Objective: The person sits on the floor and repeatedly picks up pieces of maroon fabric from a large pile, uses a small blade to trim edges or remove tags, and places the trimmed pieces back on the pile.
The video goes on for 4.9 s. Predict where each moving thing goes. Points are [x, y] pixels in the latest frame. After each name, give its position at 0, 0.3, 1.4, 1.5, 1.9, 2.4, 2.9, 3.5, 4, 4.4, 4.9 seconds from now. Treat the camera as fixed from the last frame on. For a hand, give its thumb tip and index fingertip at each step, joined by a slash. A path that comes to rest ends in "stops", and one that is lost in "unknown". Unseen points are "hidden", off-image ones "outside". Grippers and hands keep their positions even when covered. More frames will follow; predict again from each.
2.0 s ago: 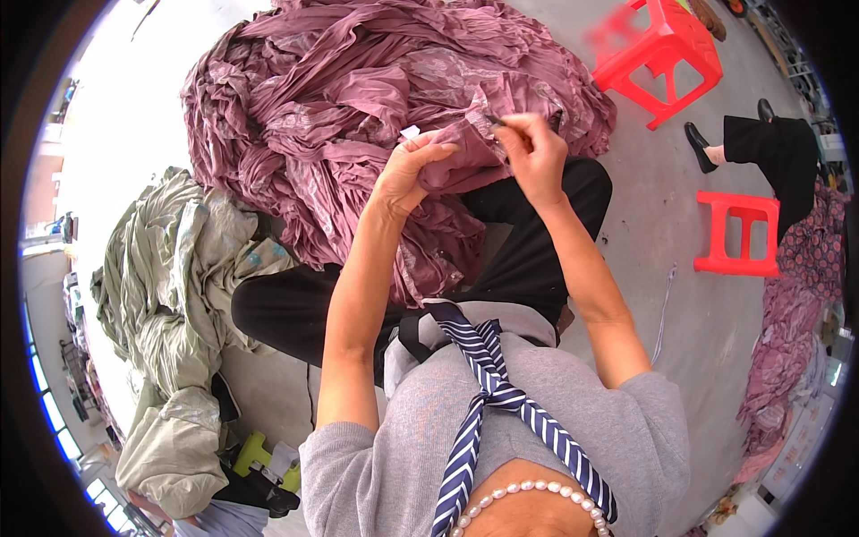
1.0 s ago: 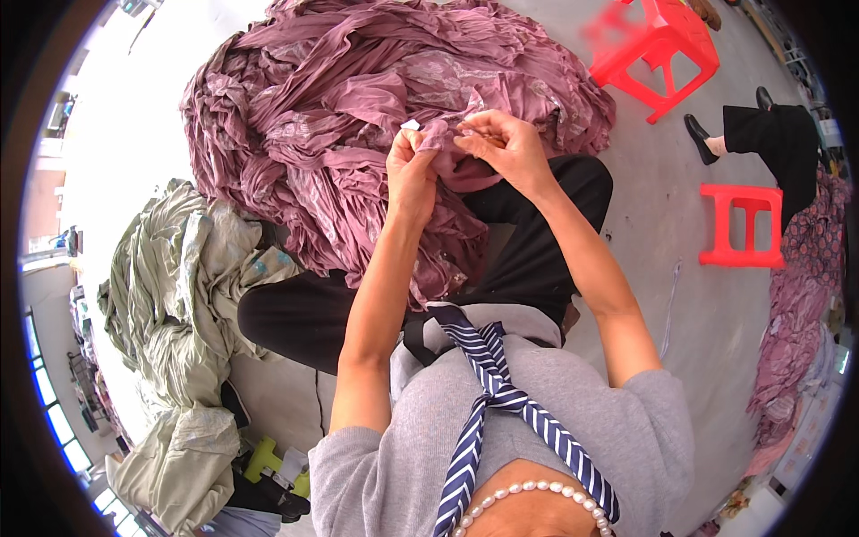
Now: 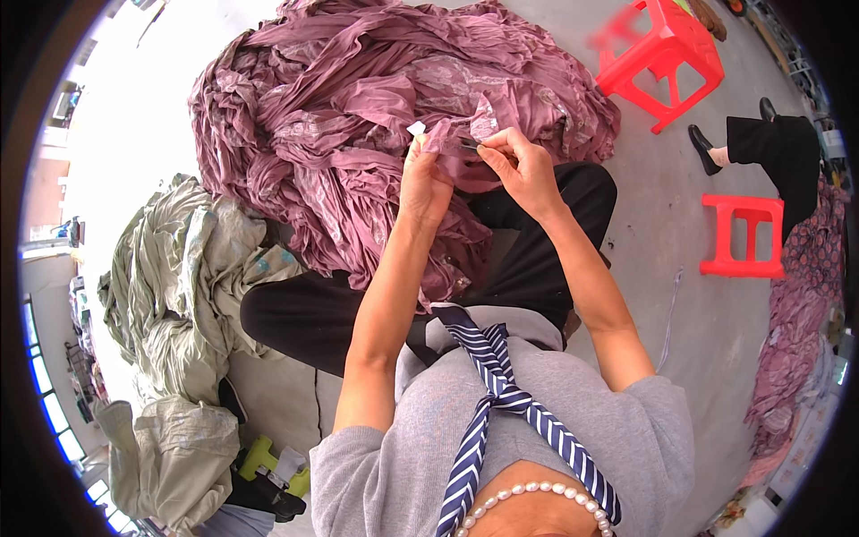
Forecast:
small thread snips: [489, 150] [486, 149] [487, 162] [490, 174] [651, 0] [460, 168] [427, 183] [407, 118] [441, 169] [479, 230] [497, 211]
maroon fabric piece with white tag: [462, 150] [461, 149] [461, 155] [464, 154] [543, 60] [514, 104] stops
maroon patterned fabric piece: hidden hidden hidden hidden hidden [402, 211] [392, 191] [384, 205] [433, 244] [415, 253] [431, 240]
left hand: [434, 142]/[430, 132] [439, 143]/[444, 126] [439, 149]/[450, 133] [444, 157]/[445, 141] [379, 214]/[378, 209] [398, 209]/[391, 200] [367, 175]/[370, 173] [413, 290]/[411, 297] [439, 294]/[440, 276] [366, 276]/[368, 263] [425, 204]/[420, 205]
right hand: [482, 151]/[490, 148] [476, 150]/[489, 144] [471, 174]/[476, 138] [477, 175]/[476, 159] [627, 1]/[625, 7] [458, 150]/[459, 165] [409, 203]/[416, 210] [390, 127]/[401, 121] [507, 246]/[506, 250] [462, 241]/[457, 246] [478, 218]/[474, 218]

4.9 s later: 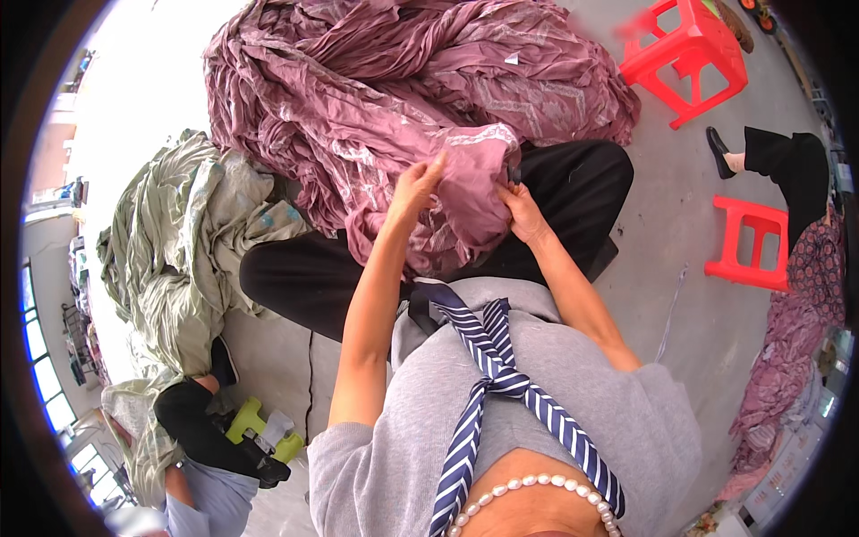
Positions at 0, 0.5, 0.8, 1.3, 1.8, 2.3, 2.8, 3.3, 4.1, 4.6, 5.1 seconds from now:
small thread snips: [513, 179] [503, 181] [531, 180] [581, 179] [574, 180] [574, 177] [624, 189] [654, 153] [628, 169] [641, 189] [614, 194]
maroon patterned fabric piece: [443, 201] [434, 192] [461, 180] [507, 182] [500, 171] [497, 168] [494, 140] [516, 129] [514, 136] [528, 140] [527, 152]
left hand: [441, 163]/[435, 165] [488, 195]/[481, 156] [489, 184]/[487, 140] [472, 131]/[486, 118] [445, 115]/[459, 103] [437, 111]/[445, 104] [437, 70]/[433, 64] [445, 60]/[444, 50] [456, 69]/[453, 64] [498, 96]/[505, 87] [523, 114]/[528, 106]
right hand: [493, 184]/[489, 184] [483, 180]/[488, 166] [517, 173]/[516, 165] [566, 176]/[573, 172] [564, 175]/[570, 167] [565, 172]/[572, 164] [611, 172]/[614, 168] [632, 139]/[624, 150] [612, 161]/[617, 158] [629, 175]/[627, 185] [599, 188]/[601, 194]

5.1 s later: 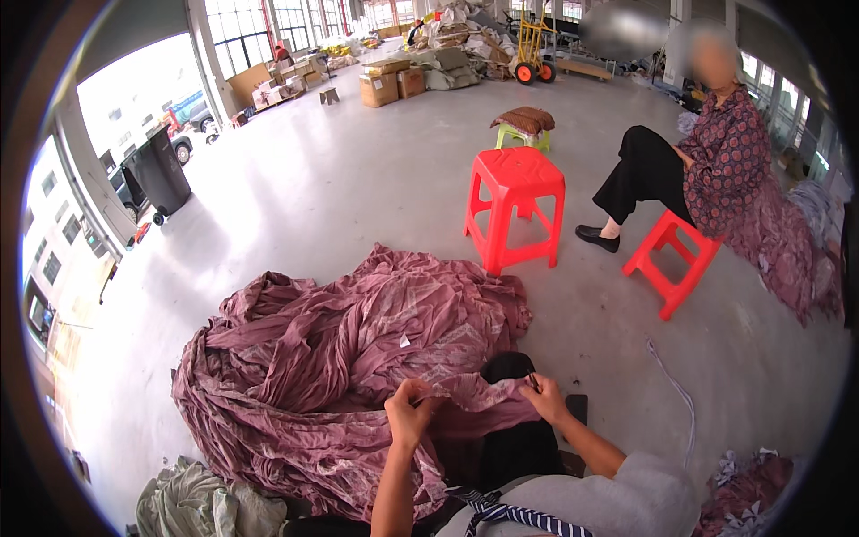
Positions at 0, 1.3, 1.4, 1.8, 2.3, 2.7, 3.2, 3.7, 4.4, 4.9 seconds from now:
small thread snips: [533, 383] [497, 418] [505, 409] [517, 385] [523, 376] [525, 376] [531, 376] [535, 372] [557, 373] [558, 371]
maroon patterned fabric piece: [450, 413] [443, 442] [446, 436] [453, 428] [449, 426] [450, 424] [451, 423] [453, 417] [454, 426] [444, 428]
left hand: [426, 396]/[425, 389] [440, 429]/[441, 426] [427, 433]/[428, 426] [429, 447]/[428, 449] [400, 450]/[397, 450] [394, 453]/[395, 448] [386, 445]/[386, 443] [388, 444]/[389, 439] [384, 453]/[386, 445] [361, 458]/[360, 453]
right hand: [520, 389]/[525, 391] [490, 419]/[483, 407] [496, 411]/[489, 401] [510, 385]/[508, 375] [517, 377]/[514, 366] [518, 377]/[514, 365] [522, 376]/[518, 364] [528, 373]/[524, 362] [551, 375]/[543, 366] [554, 373]/[546, 363]

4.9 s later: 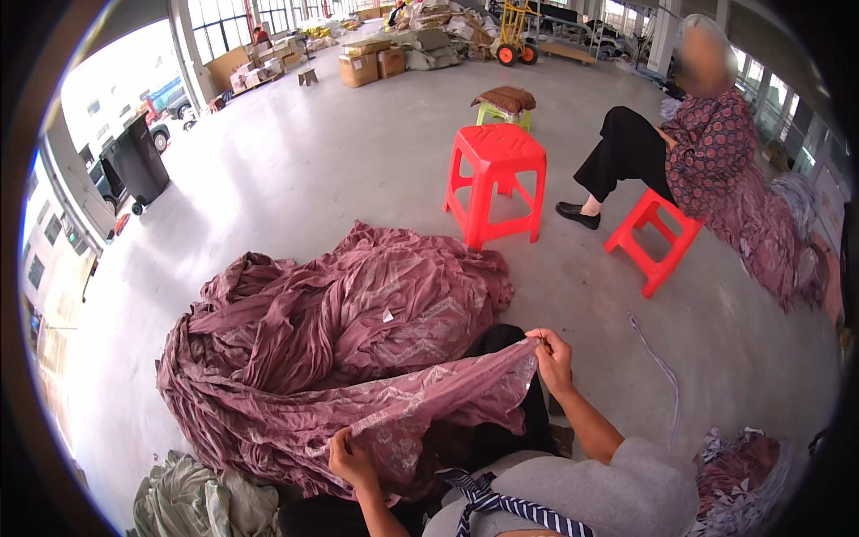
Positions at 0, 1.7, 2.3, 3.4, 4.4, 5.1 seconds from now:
left hand: [349, 438]/[348, 432] [373, 447]/[372, 443] [377, 445]/[374, 444] [373, 446]/[370, 443] [380, 457]/[374, 455] [372, 459]/[371, 455]
right hand: [539, 344]/[531, 335] [535, 356]/[529, 353] stops

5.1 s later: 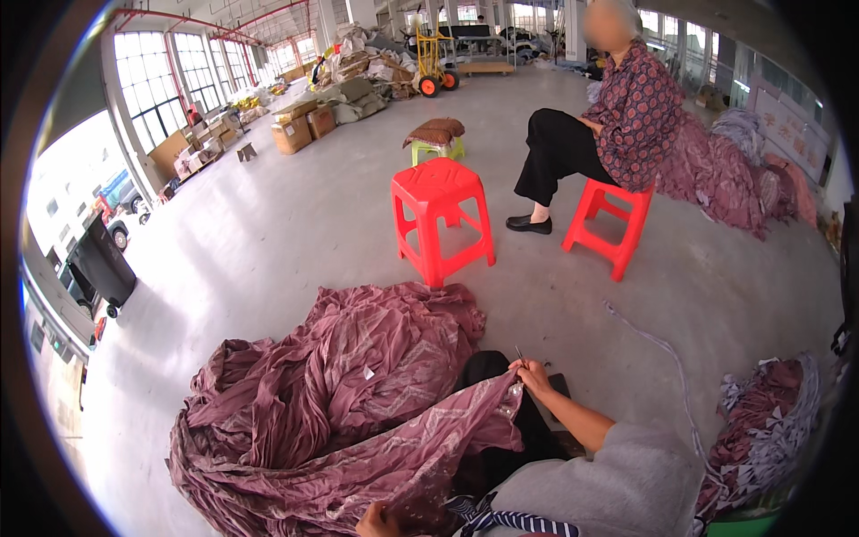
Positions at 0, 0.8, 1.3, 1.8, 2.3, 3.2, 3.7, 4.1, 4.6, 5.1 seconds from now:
small thread snips: [521, 358] [482, 455] [428, 438] [430, 429] [423, 438] [449, 361] [495, 354] [440, 394] [396, 406] [403, 404]
maroon patterned fabric piece: [429, 446] [410, 462] [395, 473] [399, 464] [397, 468] [403, 440] stops
left hand: [389, 508]/[387, 505] [355, 468]/[351, 457] [403, 451]/[404, 436] [397, 449]/[398, 438] [406, 449]/[405, 442] [349, 455]/[343, 449] [323, 444]/[315, 447] [347, 419]/[338, 419] [363, 422]/[356, 425] [365, 428]/[352, 422]
right hand: [517, 369]/[511, 369] [483, 459]/[475, 453] [424, 452]/[415, 430] [424, 437]/[419, 418] [418, 443]/[411, 430] [440, 360]/[437, 359] [487, 354]/[478, 353] [422, 403]/[418, 392] [377, 416]/[386, 410] [401, 412]/[404, 400]

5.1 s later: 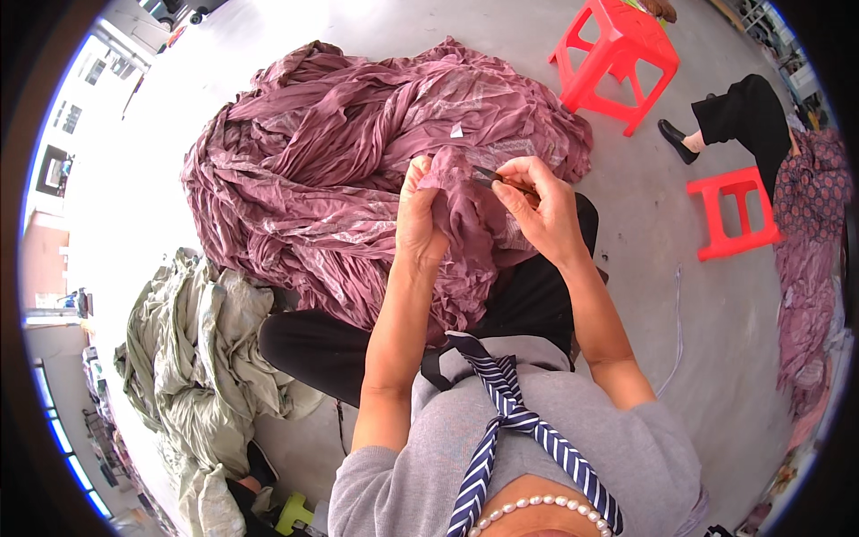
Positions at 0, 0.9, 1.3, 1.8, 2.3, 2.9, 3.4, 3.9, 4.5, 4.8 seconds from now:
small thread snips: [503, 181] [497, 200] [536, 140] [533, 162] [524, 171] [535, 174] [525, 176] [651, 118] hidden hidden
maroon patterned fabric piece: [463, 222] [465, 219] [484, 213] [481, 215] [480, 217] [476, 223] [477, 220] [491, 193] [453, 221] [474, 177]
left hand: [439, 180]/[429, 164] [445, 170]/[439, 162] [453, 194]/[466, 184] [466, 164]/[483, 171] [472, 167]/[487, 179] [456, 160]/[468, 173] [457, 199]/[455, 193] [359, 270]/[358, 271] [423, 216]/[433, 196] [412, 227]/[401, 207]
right hand: [497, 188]/[507, 178] [485, 192]/[491, 167] [514, 143]/[527, 173] [521, 171]/[537, 157] [515, 182]/[537, 166] [510, 179]/[522, 147] [502, 175]/[511, 171] [633, 101]/[629, 102] [440, 267]/[443, 230] [535, 115]/[532, 116]

